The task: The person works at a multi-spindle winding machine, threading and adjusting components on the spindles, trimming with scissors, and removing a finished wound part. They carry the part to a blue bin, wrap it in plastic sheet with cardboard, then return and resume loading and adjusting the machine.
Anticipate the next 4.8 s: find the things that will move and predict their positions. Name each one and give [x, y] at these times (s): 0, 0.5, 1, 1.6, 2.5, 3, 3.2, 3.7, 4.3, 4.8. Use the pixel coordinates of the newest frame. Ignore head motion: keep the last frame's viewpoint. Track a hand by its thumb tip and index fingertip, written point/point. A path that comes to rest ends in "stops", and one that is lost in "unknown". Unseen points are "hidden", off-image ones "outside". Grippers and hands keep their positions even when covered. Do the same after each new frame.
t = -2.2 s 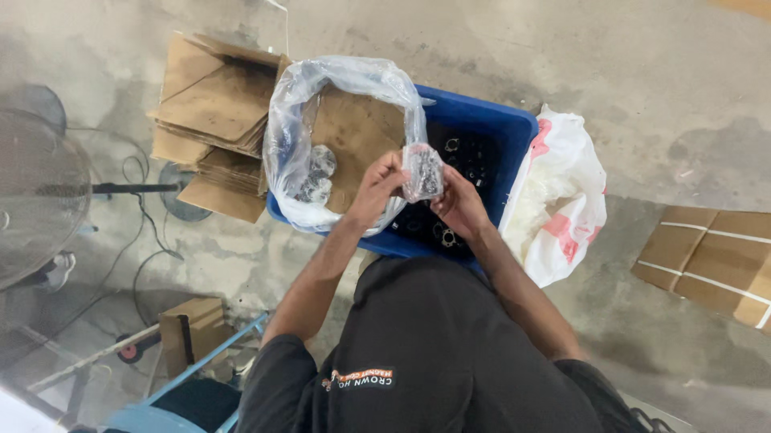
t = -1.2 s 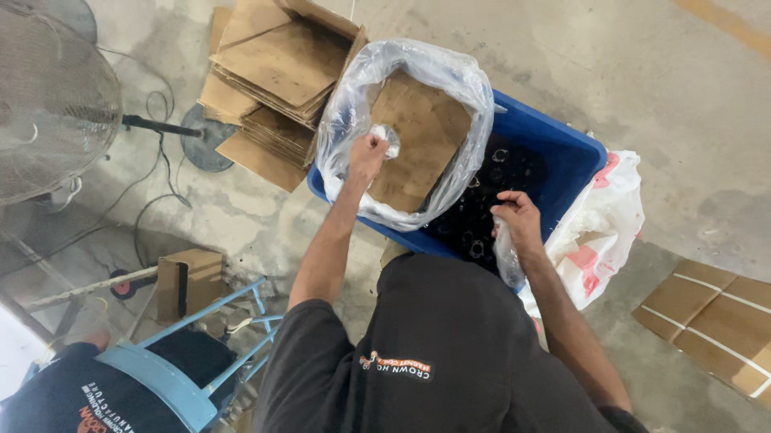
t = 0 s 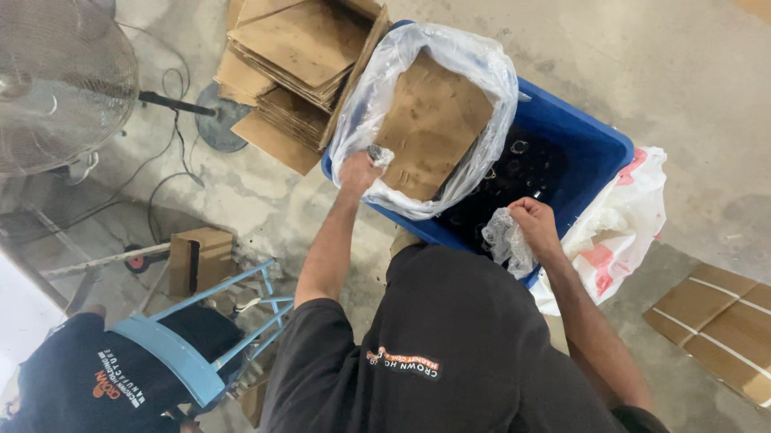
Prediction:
large clear plastic liner bag: [434, 46] [434, 46] [431, 44] [430, 58] [509, 186] [471, 200] [533, 179] [554, 196] [621, 218] [537, 195]
stained cardboard sheet: [431, 124] [431, 124] [431, 124] [436, 135] [447, 28] [477, 30] [314, 19] [299, 54] [330, 44] [325, 44]
small clear plastic bags: [508, 241] [487, 235] [490, 233] [510, 240] hidden hidden hidden hidden hidden hidden
plastic-wrapped stator core: [378, 156] [434, 166] hidden hidden hidden hidden hidden hidden hidden hidden
left hand: [386, 168]/[376, 165] [421, 169]/[408, 168] [441, 204]/[436, 190] [396, 168]/[375, 145] [397, 118]/[393, 91] [430, 102]/[432, 97] [272, 50]/[204, 23] [247, 52]/[247, 37] [344, 21]/outside [503, 222]/[538, 177]
right hand: [510, 207]/[506, 210] [484, 187]/[470, 186] [495, 211]/[497, 210] [512, 205]/[518, 190] [584, 138]/[565, 136] [494, 216]/[497, 192] [564, 217]/[559, 192] [578, 219]/[561, 203] [565, 236]/[579, 240] [515, 200]/[550, 182]

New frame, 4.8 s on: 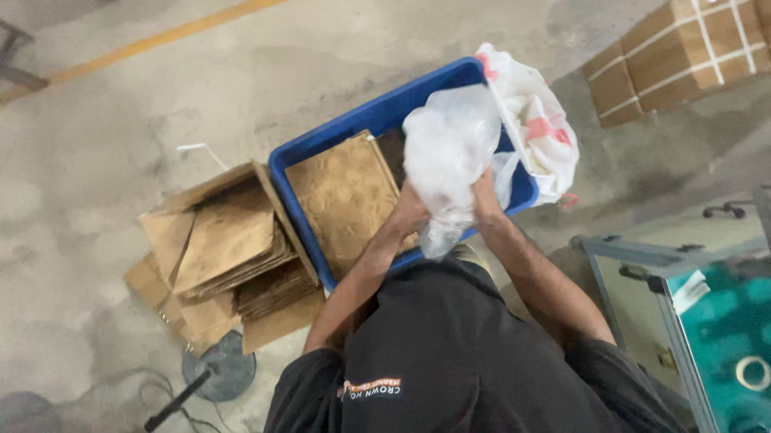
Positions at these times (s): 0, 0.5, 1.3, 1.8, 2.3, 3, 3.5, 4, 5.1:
large clear plastic liner bag: [448, 156] [509, 201] hidden hidden hidden hidden hidden hidden hidden
left hand: [454, 191]/[436, 146] [484, 214]/[478, 180] [461, 200]/[450, 191] [474, 189]/[472, 177] [467, 214]/[469, 198] [471, 204]/[470, 197] [440, 214]/[436, 200] [437, 210]/[436, 201] [537, 188]/[558, 199]
right hand: [442, 172]/[445, 140] [501, 202]/[484, 191] [484, 163]/[481, 155] [459, 144]/[450, 133] [518, 117]/[512, 115] [424, 165]/[434, 158] [443, 180]/[438, 175] [441, 175]/[434, 174] [592, 325]/[579, 332]

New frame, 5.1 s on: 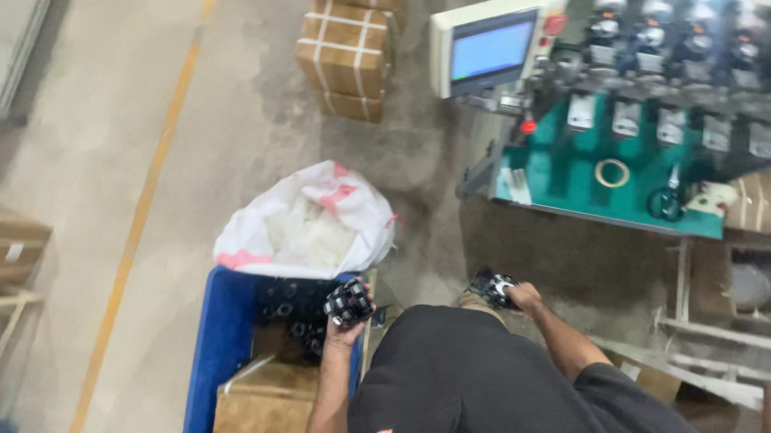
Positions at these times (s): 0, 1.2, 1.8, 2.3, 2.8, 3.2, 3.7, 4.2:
black stator core: [496, 290] [665, 176] [761, 187] outside outside stops
black stator core: hidden hidden hidden [637, 187] [637, 187] [633, 185] [732, 167] [721, 168]
left hand: [340, 286]/[360, 273] [606, 188]/[607, 158] [694, 207]/[675, 193] [731, 158]/[765, 170] [712, 175]/[710, 204] [627, 202]/[622, 178] [675, 151]/[710, 162] [688, 168]/[696, 177]
right hand: [497, 284]/[501, 294] [637, 199]/[631, 195] [693, 213]/[674, 195] [767, 180]/[758, 178] [749, 199]/[734, 195] [685, 202]/[669, 203] [714, 171]/[703, 171] [712, 183]/[699, 182]

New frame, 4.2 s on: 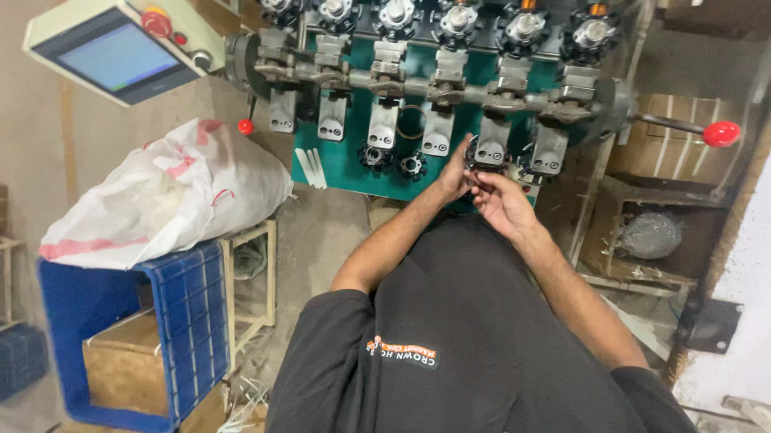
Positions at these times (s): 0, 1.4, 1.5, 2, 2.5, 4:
black stator core: [412, 165] [436, 148] [434, 151] [431, 146] stops
black stator core: [375, 156] [375, 156] [375, 156] [373, 158] [379, 195] [379, 158]
left hand: [481, 143]/[504, 149] [433, 115]/[468, 128] [440, 128]/[467, 132] [389, 170]/[378, 131] [387, 158]/[379, 199] [366, 140]/[397, 167]
right hand: [479, 172]/[471, 168] [432, 155]/[427, 152] [434, 169]/[427, 160] [400, 172]/[396, 172] [381, 191]/[383, 193] [372, 174]/[378, 161]

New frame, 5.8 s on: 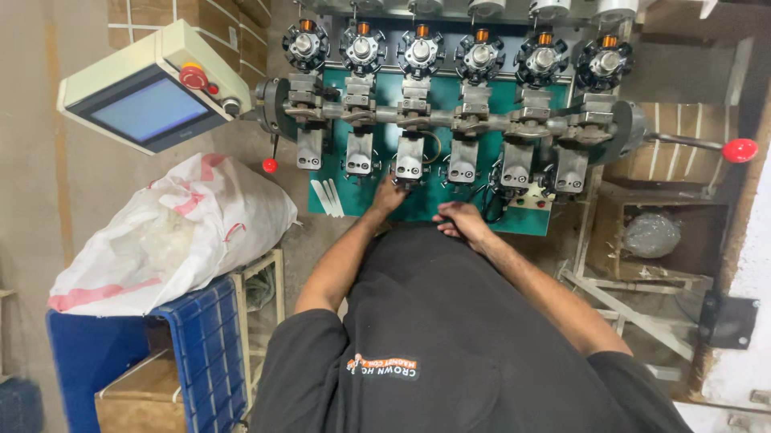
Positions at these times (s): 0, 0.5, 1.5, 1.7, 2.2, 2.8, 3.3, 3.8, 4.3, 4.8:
black stator core: [402, 183] [345, 198] [305, 50] stops
masking tape roll: [426, 148] hidden hidden hidden hidden hidden hidden hidden [385, 179] [361, 202]
short lever with red ball knob: [270, 165] [270, 165] [280, 166] [277, 150] [278, 154] [282, 164] [275, 161] [270, 164] stops
left hand: [417, 173]/[413, 160] [339, 163]/[365, 175] [275, 148]/[307, 144] [265, 123]/[278, 121] [261, 137]/[269, 132] [257, 131]/[268, 128] [250, 133]/[261, 124] [240, 138]/[262, 130] [341, 186]/[363, 196] [352, 183]/[361, 183]
right hand: [433, 201]/[430, 201] [347, 196]/[346, 204] [539, 128]/[541, 118] [701, 148]/[730, 136] [657, 159]/[689, 171] [595, 114]/[611, 110] [526, 206]/[539, 192] [487, 177]/[467, 174] [369, 189]/[369, 177] [354, 213]/[357, 206]

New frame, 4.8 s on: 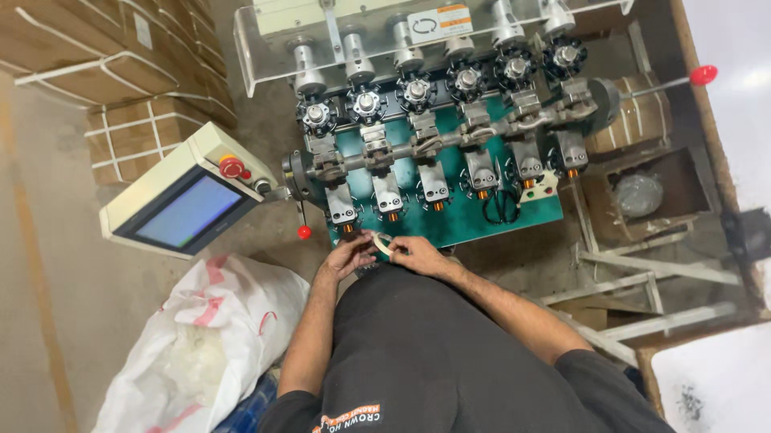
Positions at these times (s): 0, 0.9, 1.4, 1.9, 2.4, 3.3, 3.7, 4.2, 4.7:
masking tape roll: [383, 245] [395, 280] [401, 283] [400, 283] [391, 283] [382, 283] [385, 278] [383, 289] [437, 246]
left hand: [374, 229]/[380, 226] [382, 233]/[373, 221] [393, 257]/[386, 255] [391, 252]/[382, 245] [376, 233]/[370, 225] [371, 229]/[364, 219] [390, 274]/[385, 274] [363, 240]/[357, 234] [305, 266]/[307, 288]
right hand: [385, 255]/[384, 248] [394, 252]/[389, 253] [391, 260]/[394, 254] [394, 257]/[387, 255] [379, 254]/[379, 257] [376, 255]/[374, 258] [384, 266]/[378, 256] [376, 261]/[376, 262] [424, 252]/[428, 229]

